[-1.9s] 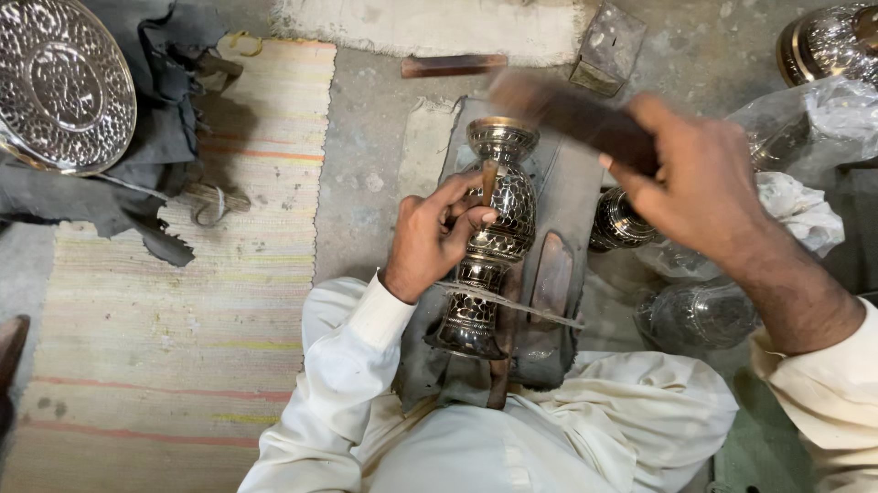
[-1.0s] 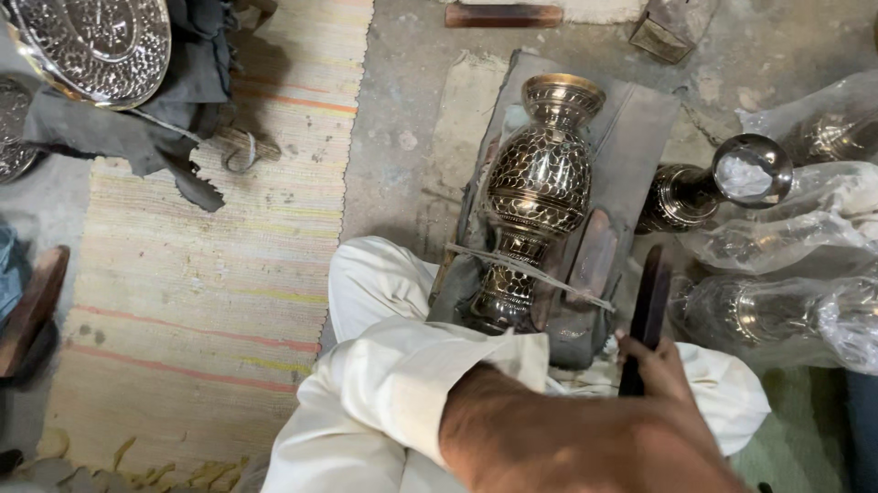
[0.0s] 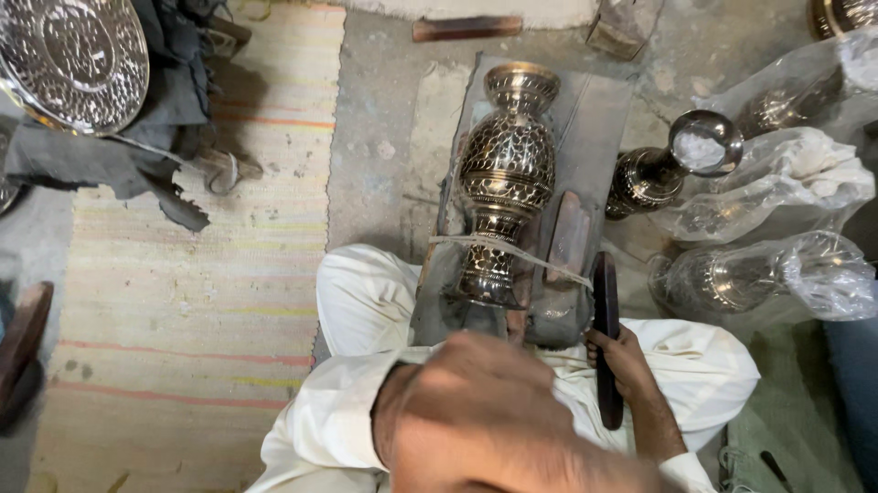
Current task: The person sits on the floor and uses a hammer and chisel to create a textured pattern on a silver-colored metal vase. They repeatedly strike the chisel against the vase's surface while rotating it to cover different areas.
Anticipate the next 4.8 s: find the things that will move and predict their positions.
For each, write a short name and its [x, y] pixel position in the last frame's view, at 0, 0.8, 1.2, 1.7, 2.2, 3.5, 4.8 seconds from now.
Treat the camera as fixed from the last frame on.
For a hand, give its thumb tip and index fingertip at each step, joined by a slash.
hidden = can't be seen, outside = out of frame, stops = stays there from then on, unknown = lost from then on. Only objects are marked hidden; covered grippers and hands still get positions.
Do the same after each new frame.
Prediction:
dark wooden mallet stick: [606, 340] [605, 340] [603, 342] [602, 343] [602, 344] [684, 170] [697, 150]
small chisel with brown handle: hidden hidden [406, 328] [366, 236] [427, 177] [565, 160] [564, 156]
left hand: [551, 489]/[585, 467] [414, 291]/[424, 275] [424, 327]/[409, 331] [370, 244]/[371, 227] [437, 191]/[441, 170] [552, 186]/[568, 150] [551, 183]/[567, 149]
right hand: [578, 320]/[586, 324] [575, 321]/[582, 325] [577, 324]/[581, 327] [575, 324]/[581, 328] [577, 323]/[580, 327] [674, 203]/[696, 171] [671, 195]/[690, 165]

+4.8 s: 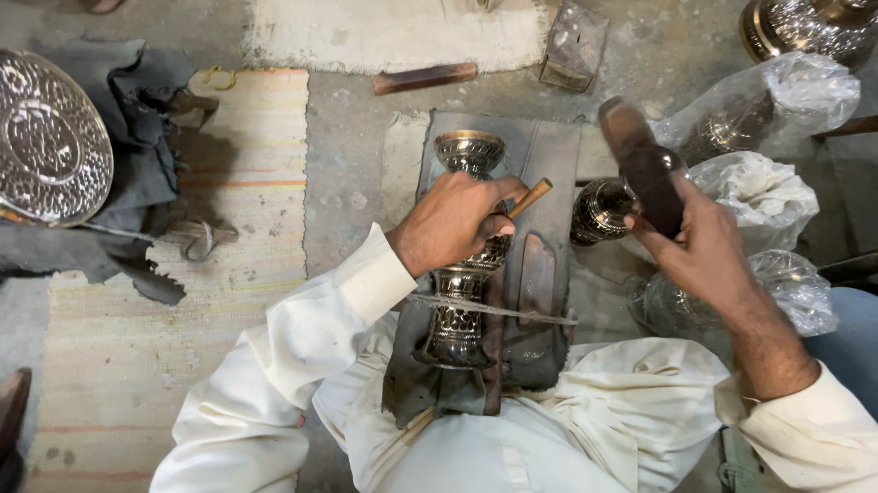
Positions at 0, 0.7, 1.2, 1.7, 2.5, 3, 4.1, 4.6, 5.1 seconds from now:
dark wooden mallet stick: [652, 181] [625, 203] [631, 194] [631, 189] [632, 167] [617, 188] [617, 179] [605, 166] [601, 138]
small chisel with brown handle: [524, 203] [520, 205] [516, 204] [511, 202] [505, 201] [499, 203] [485, 204] [477, 199] [473, 198]
left hand: [515, 229]/[526, 196] [512, 228]/[519, 197] [506, 228]/[517, 193] [499, 227]/[512, 191] [493, 224]/[505, 190] [488, 224]/[500, 189] [477, 227]/[483, 187] [471, 226]/[481, 187] [468, 223]/[480, 182]
right hand: [634, 226]/[647, 195] [638, 232]/[641, 198] [629, 225]/[648, 201] [624, 219]/[637, 188] [621, 204]/[641, 179] [631, 212]/[634, 179] [624, 201]/[619, 163] [614, 190]/[615, 156] [607, 179]/[616, 144]

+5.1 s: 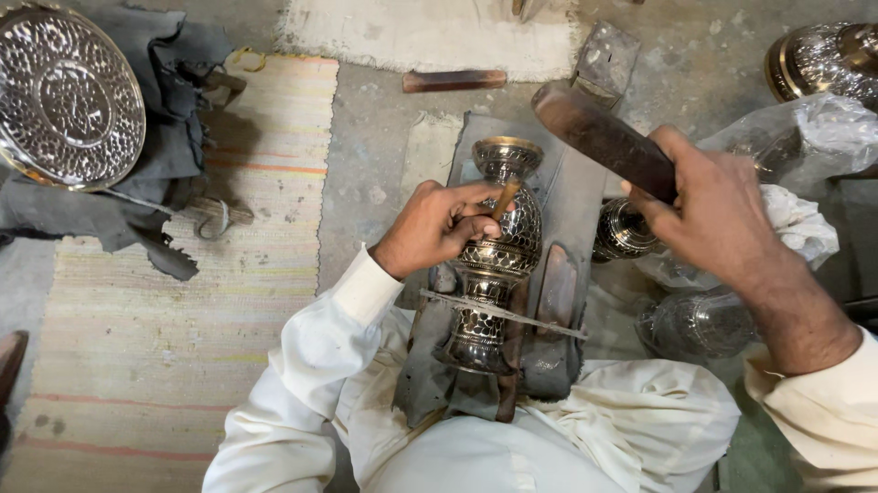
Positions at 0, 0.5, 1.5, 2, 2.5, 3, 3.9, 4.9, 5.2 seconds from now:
dark wooden mallet stick: [634, 156] [635, 169] [618, 133] [611, 131] [620, 150] [614, 141] [545, 355] [551, 350] [582, 332]
small chisel with brown handle: [502, 203] [499, 200] [486, 204] [479, 202] [474, 207] [468, 206] [445, 291] [451, 276] [461, 243]
left hand: [495, 227]/[511, 188] [492, 225]/[503, 185] [479, 224]/[488, 190] [474, 223]/[485, 197] [465, 224]/[477, 199] [468, 224]/[477, 201] [455, 301]/[455, 282] [460, 298]/[461, 271] [471, 266]/[467, 234]
right hand: [636, 197]/[648, 164] [648, 195]/[643, 157] [623, 159]/[624, 123] [616, 163]/[613, 121] [631, 174]/[601, 130] [620, 156]/[593, 124] [537, 391]/[552, 346] [520, 383]/[531, 369] [565, 345]/[558, 325]

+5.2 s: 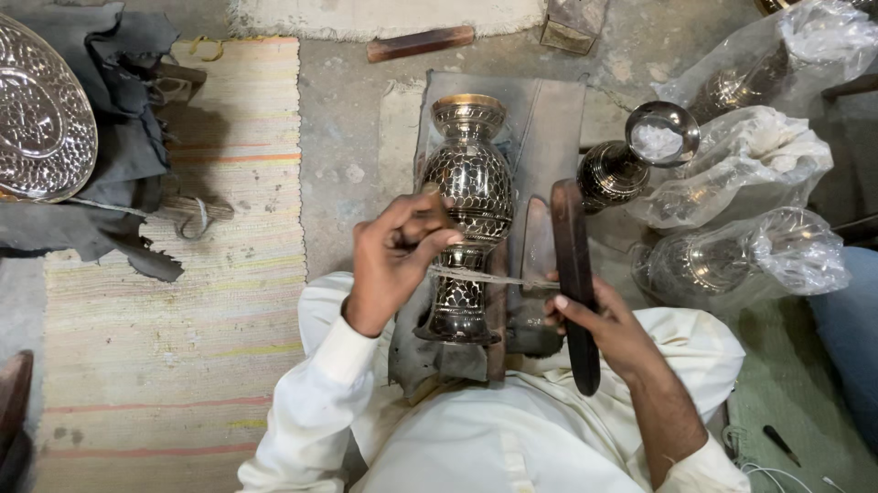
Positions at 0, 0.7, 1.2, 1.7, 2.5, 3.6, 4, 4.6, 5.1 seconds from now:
dark wooden mallet stick: [576, 288] [659, 252] [649, 236] [651, 242] [617, 227] [662, 175] [662, 172] [666, 189] [620, 194]
small chisel with brown handle: [438, 210] [525, 222] [530, 218] [533, 219] [483, 198] [481, 213] [483, 213] [489, 218] [463, 204]
left hand: [451, 233]/[442, 199] [490, 233]/[517, 206] [498, 233]/[528, 203] [488, 234]/[532, 203] [482, 220]/[484, 185] [467, 220]/[475, 194] [463, 224]/[475, 197] [463, 230]/[486, 198] [465, 213]/[458, 186]
right hand: [560, 302]/[552, 283] [619, 255]/[649, 233] [628, 255]/[648, 221] [636, 246]/[667, 225] [597, 260]/[610, 236] [652, 185]/[642, 137] [658, 191]/[641, 139] [653, 193]/[646, 151] [619, 231]/[627, 206]

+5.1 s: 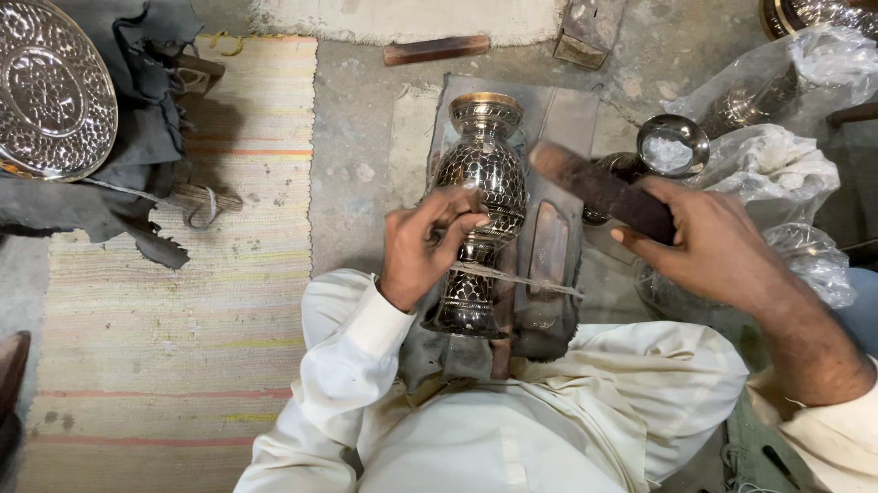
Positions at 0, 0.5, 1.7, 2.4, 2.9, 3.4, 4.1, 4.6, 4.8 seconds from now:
dark wooden mallet stick: [628, 203] [650, 158] [662, 165] [658, 181] [674, 174] [661, 178] [639, 165] [651, 180] [658, 166]
small chisel with brown handle: [473, 204] [469, 209] hidden [493, 212] [502, 210] [499, 211] [485, 210] [489, 213] [493, 214]
left hand: [475, 213]/[470, 186] [472, 218]/[472, 201] [465, 220]/[481, 190] [468, 221]/[491, 195] [463, 223]/[494, 196] [458, 220]/[489, 196] [459, 217]/[476, 195] [456, 221]/[479, 198] [457, 221]/[482, 199]
right hand: [626, 239]/[635, 214] [634, 168]/[615, 138] [655, 179]/[643, 141] [659, 192]/[649, 152] [664, 189]/[661, 152] [657, 208]/[662, 159] [642, 183]/[620, 140] [649, 190]/[642, 142] [639, 189]/[648, 140]

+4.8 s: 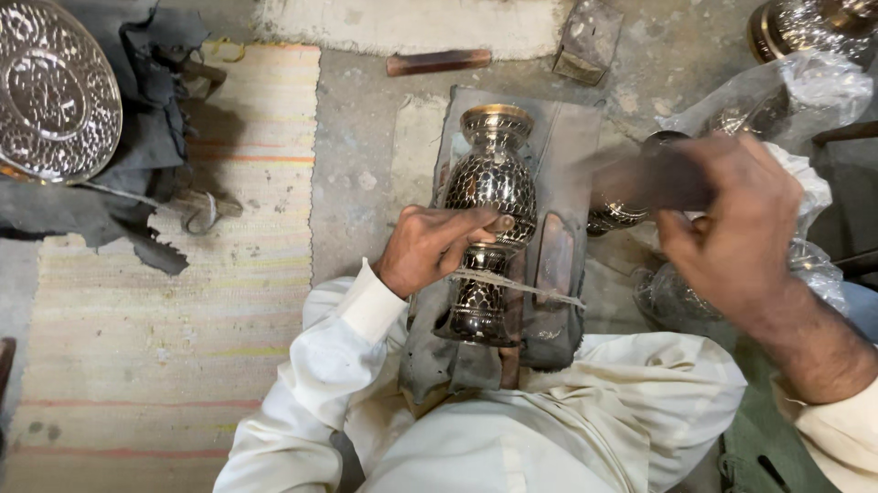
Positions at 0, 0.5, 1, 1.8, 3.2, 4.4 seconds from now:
dark wooden mallet stick: [665, 181] [670, 205] [657, 205] [630, 178] [630, 189] [643, 165]
small chisel with brown handle: [499, 225] [488, 228] [430, 185] [503, 197] [512, 189] [515, 194]
left hand: [463, 231]/[490, 209] [457, 233]/[488, 210] [446, 205]/[438, 176] [492, 215]/[501, 184] [513, 214]/[508, 173] [491, 215]/[513, 180]
right hand: [646, 203]/[657, 156] [658, 214]/[646, 178] [638, 239]/[632, 217] [647, 213]/[646, 156] [620, 223]/[640, 182] [655, 200]/[656, 158]

